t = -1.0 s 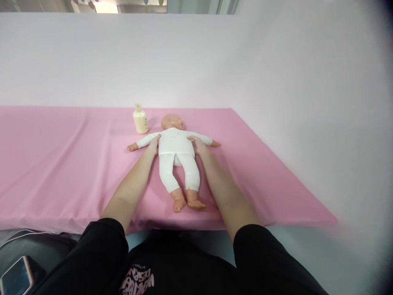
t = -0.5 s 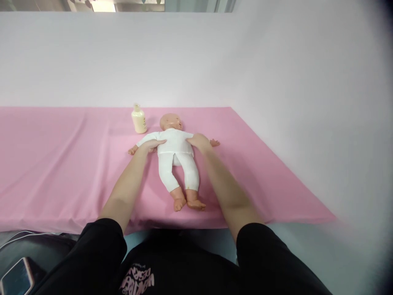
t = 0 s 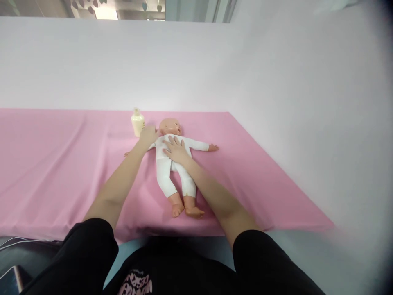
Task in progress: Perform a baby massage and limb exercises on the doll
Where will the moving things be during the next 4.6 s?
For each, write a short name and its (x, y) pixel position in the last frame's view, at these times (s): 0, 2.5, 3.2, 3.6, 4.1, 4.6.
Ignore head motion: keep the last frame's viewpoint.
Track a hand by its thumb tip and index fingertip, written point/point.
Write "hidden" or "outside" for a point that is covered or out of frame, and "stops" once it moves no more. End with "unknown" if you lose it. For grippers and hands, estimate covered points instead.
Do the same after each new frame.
baby doll in white outfit: (172, 156) (172, 163) (173, 164) (173, 162) stops
right hand: (163, 151)/(162, 142) (179, 121)/(167, 127) (179, 120)/(167, 127) unknown

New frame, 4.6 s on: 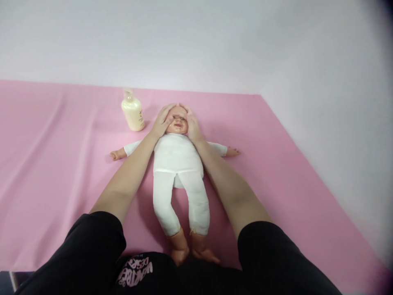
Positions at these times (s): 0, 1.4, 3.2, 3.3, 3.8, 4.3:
right hand: (190, 111)/(175, 111) (185, 113)/(180, 106) (189, 112)/(182, 107) (184, 114)/(184, 105) (179, 114)/(181, 103) (178, 114)/(182, 101)

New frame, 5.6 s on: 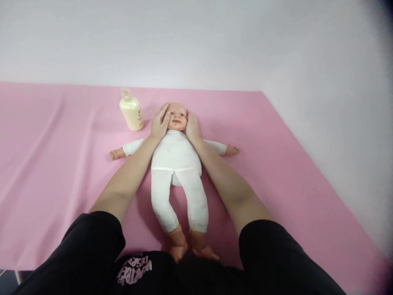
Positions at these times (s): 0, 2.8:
right hand: (189, 110)/(180, 111) (178, 127)/(184, 101)

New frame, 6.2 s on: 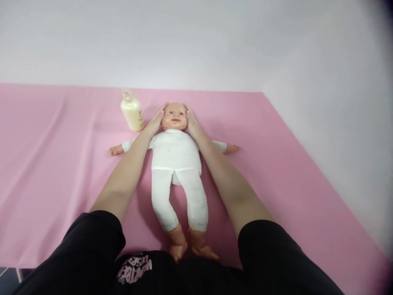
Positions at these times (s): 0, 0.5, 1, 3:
left hand: (164, 109)/(169, 102) (163, 108)/(169, 103) (175, 125)/(170, 103) (130, 92)/(138, 94)

